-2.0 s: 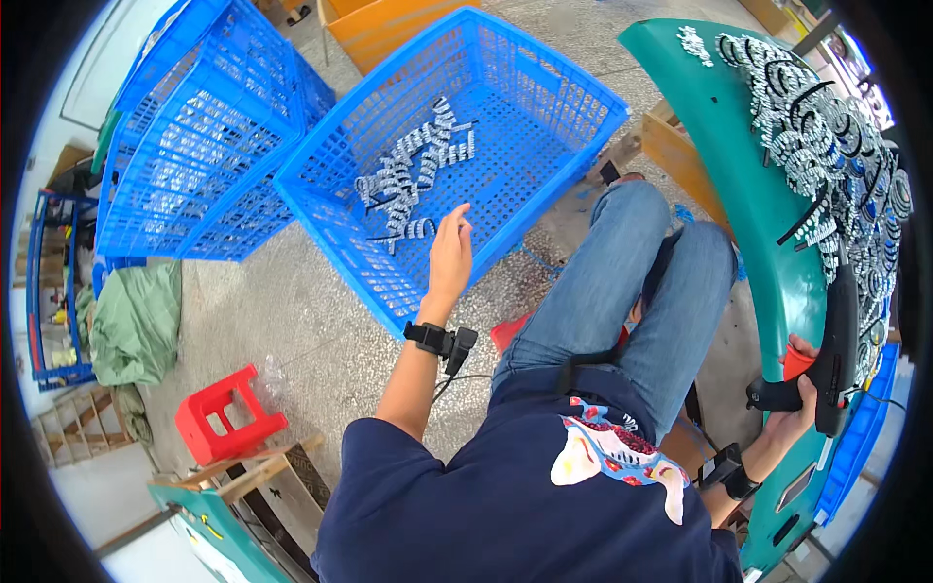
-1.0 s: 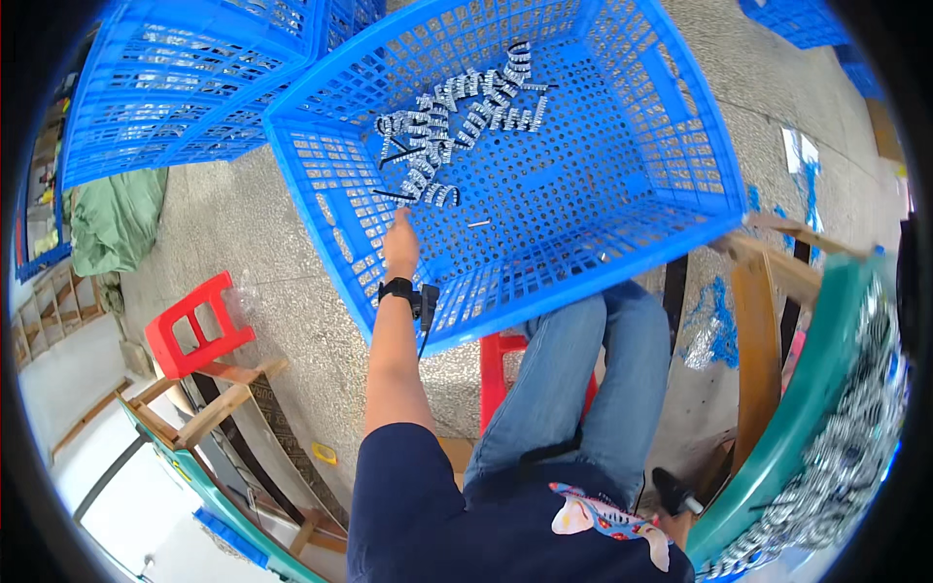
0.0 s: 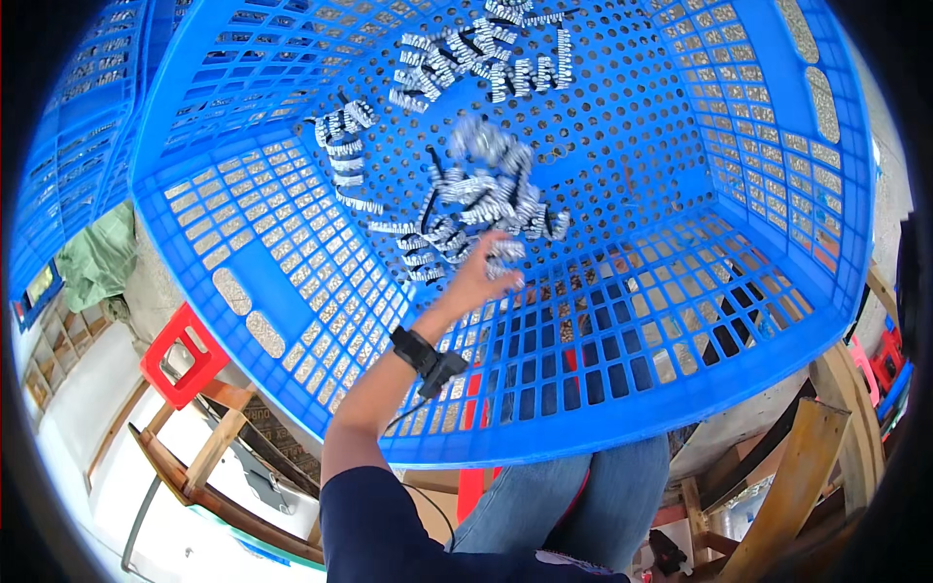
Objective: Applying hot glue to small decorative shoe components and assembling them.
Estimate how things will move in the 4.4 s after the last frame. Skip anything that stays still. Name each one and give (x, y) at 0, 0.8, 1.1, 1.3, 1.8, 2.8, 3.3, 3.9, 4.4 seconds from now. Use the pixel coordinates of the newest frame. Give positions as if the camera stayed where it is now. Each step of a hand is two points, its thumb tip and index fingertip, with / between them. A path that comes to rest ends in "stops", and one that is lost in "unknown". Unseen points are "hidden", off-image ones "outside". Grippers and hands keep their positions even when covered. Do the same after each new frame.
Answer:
black hot glue gun with orange trigger: (666, 551) (653, 562) (647, 549) (643, 550) (636, 551) (658, 540) outside outside outside
left hand: (521, 278)/(507, 234) (534, 229)/(531, 196) (516, 266)/(514, 219) (537, 220)/(504, 176) (540, 238)/(505, 204) outside outside outside outside
right hand: (650, 534)/(657, 527) (643, 554)/(646, 551) (633, 560)/(635, 558) (629, 563)/(630, 562) (618, 566)/(629, 557) (635, 551)/(647, 545) outside outside outside

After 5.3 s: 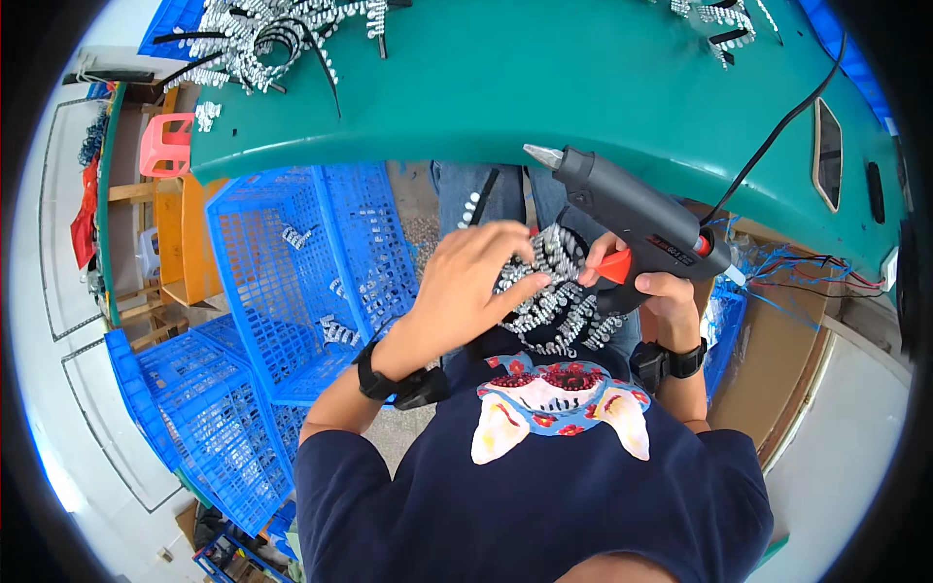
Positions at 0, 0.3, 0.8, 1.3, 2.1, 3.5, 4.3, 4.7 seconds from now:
black hot glue gun with orange trigger: (641, 219) (641, 219) (612, 231) (600, 230) (626, 202) (707, 157) (746, 165) (736, 170)
coiled black strap with white beads: (542, 262) (536, 265) (517, 275) (503, 281) (415, 234) (486, 48) (552, 85) (559, 109)
coiled black strap with white beads: (542, 306) (505, 297) stops
coiled black strap with white beads: (583, 324) (562, 310) stops
left hand: (541, 288)/(530, 250) (552, 272)/(536, 243) (491, 313)/(491, 293) (475, 329)/(474, 314) (441, 237)/(457, 220) (504, 85)/(486, 47) (548, 123)/(594, 75) (611, 143)/(591, 95)
right hand: (642, 282)/(610, 243) (636, 283)/(601, 232) (628, 286)/(585, 247) (628, 293)/(570, 240) (654, 274)/(606, 228) (692, 236)/(658, 169) (721, 237)/(700, 170) (717, 243)/(694, 175)

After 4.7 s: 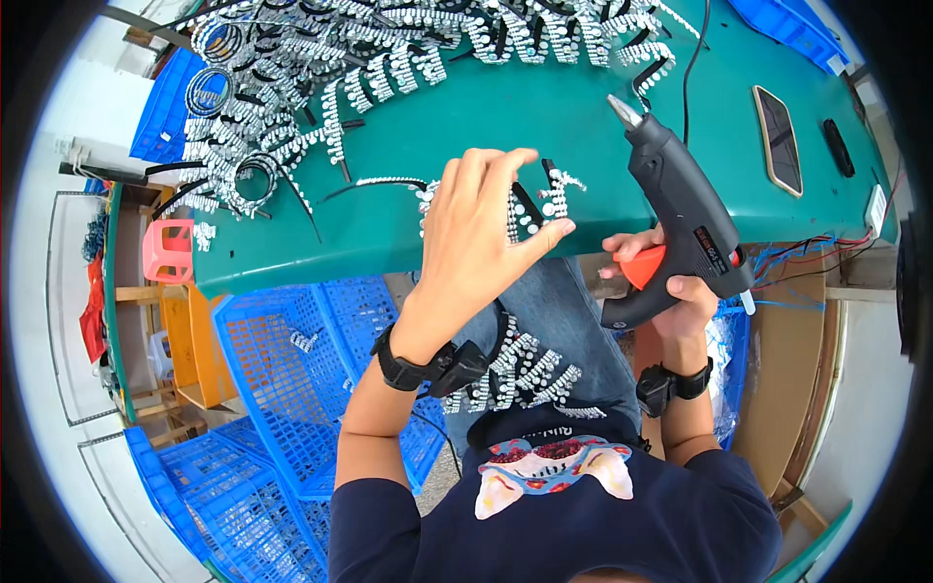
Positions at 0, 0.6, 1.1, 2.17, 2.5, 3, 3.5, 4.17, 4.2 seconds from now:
black hot glue gun with orange trigger: (682, 207) (650, 188) (643, 178) (674, 241) (675, 272) (683, 281) (702, 283) (714, 292) (715, 290)
coiled black strap with white beads: (503, 204) (465, 232) (466, 238) (458, 223) (470, 229) (476, 239) stops
left hand: (557, 222)/(529, 182) (564, 263)/(550, 245) (567, 273)/(559, 225) (539, 223)/(535, 202) (553, 253)/(554, 232) (562, 258)/(567, 248) (565, 263)/(574, 256) (564, 257)/(571, 248) (563, 256)/(569, 247)
right hand: (678, 284)/(644, 225) (662, 270)/(616, 220) (667, 272)/(616, 211) (673, 306)/(651, 239) (676, 333)/(664, 285) (689, 343)/(679, 309) (711, 348)/(705, 309) (721, 347)/(719, 302) (721, 345)/(721, 298)

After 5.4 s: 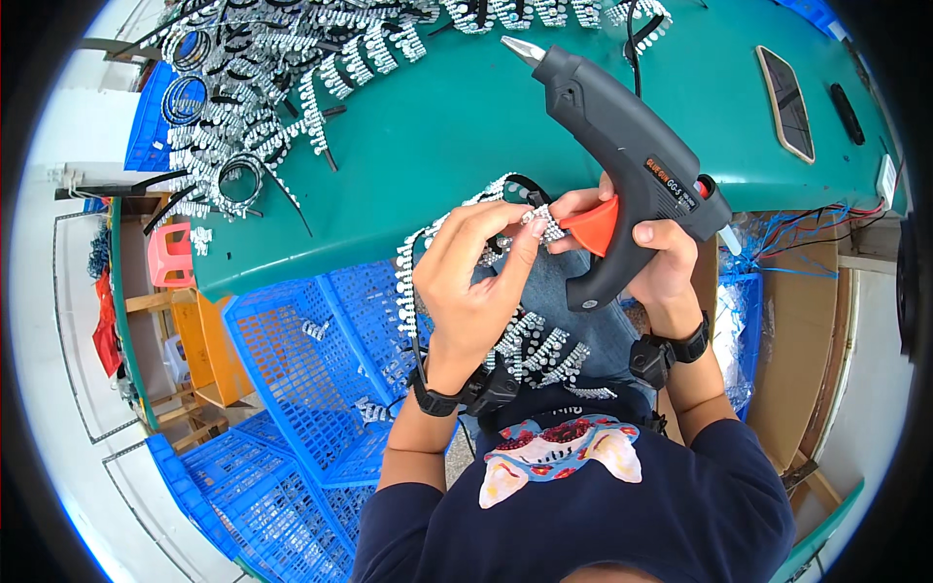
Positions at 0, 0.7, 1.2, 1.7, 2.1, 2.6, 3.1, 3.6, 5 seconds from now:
black hot glue gun with orange trigger: (630, 150) (626, 146) (629, 143) (627, 142) (627, 140) (626, 143) (623, 142) (624, 144) (642, 105)
coiled black strap with white beads: (474, 222) (478, 227) (481, 229) (481, 230) (479, 231) (477, 232) (477, 230) (481, 228) (436, 145)
left hand: (530, 224)/(519, 210) (530, 224)/(518, 211) (535, 224)/(519, 210) (524, 216)/(505, 208) (522, 211)/(500, 206) (525, 206)/(499, 201) (513, 205)/(509, 197) (519, 201)/(510, 192) (439, 215)/(390, 175)
right hand: (647, 230)/(594, 187) (644, 227)/(591, 183) (645, 226)/(592, 182) (646, 226)/(592, 183) (647, 226)/(593, 181) (643, 230)/(590, 185) (644, 231)/(589, 187) (643, 229)/(587, 186) (653, 185)/(615, 141)

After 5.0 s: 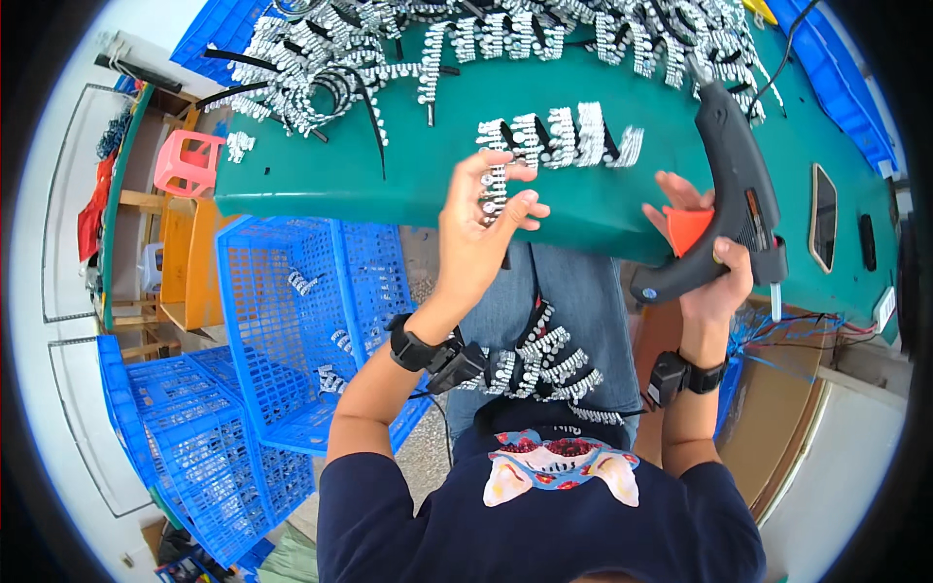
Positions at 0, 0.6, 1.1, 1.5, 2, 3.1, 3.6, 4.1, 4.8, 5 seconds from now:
black hot glue gun with orange trigger: (736, 182) (679, 275) (648, 277) (647, 274) (654, 265) (690, 234) (718, 192) (714, 173) (723, 189) (717, 185)
coiled black strap with white beads: (554, 141) (557, 127) (554, 101) (548, 99) (552, 102) (550, 102) (552, 101) (553, 99) outside outside
left hand: (532, 206)/(498, 150) (527, 240)/(548, 183) (522, 193)/(532, 182) (522, 189)/(526, 177) (529, 187)/(533, 175) (532, 185)/(534, 176) (538, 190)/(529, 178) (523, 172)/(515, 170) outside outside
right hand: (726, 247)/(703, 201) (671, 333)/(656, 272) (643, 331)/(631, 276) (645, 327)/(632, 285) (653, 315)/(646, 282) (678, 293)/(671, 248) (701, 247)/(691, 190) (702, 225)/(686, 172) (706, 239)/(691, 195) (703, 234)/(686, 194)

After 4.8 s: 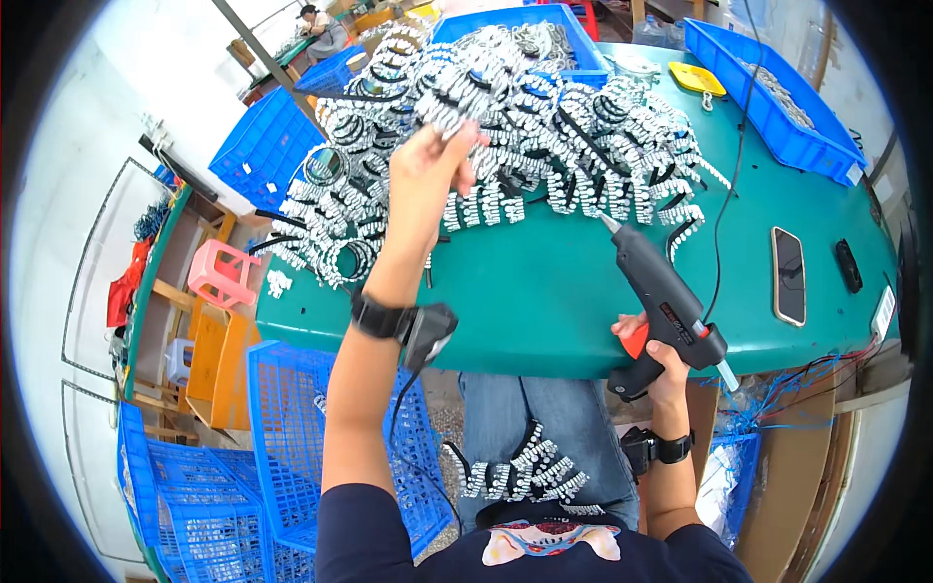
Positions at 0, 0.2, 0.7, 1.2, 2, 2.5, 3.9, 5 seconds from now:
black hot glue gun with orange trigger: (663, 299) (657, 298) (676, 293) (672, 307) (546, 439) (616, 350) (653, 265) (646, 395)
coiled black strap with white beads: (459, 95) (496, 66) hidden hidden hidden hidden hidden hidden
coiled black strap with white beads: (501, 477) (501, 477) (501, 477) (507, 484) (510, 491) (531, 447) (557, 299) (581, 266)
left hand: (479, 132)/(483, 137) (536, 79)/(541, 88) (494, 223)/(510, 216) (483, 504)/(494, 462) (484, 506)/(489, 474) (484, 482)/(488, 436) (507, 328)/(526, 313) (530, 330)/(535, 321)
right hand: (652, 346)/(638, 312) (647, 343)/(632, 313) (658, 330)/(638, 299) (662, 337)/(639, 303) (583, 450)/(560, 458) (653, 398)/(606, 389) (667, 340)/(623, 299) (649, 443)/(626, 400)

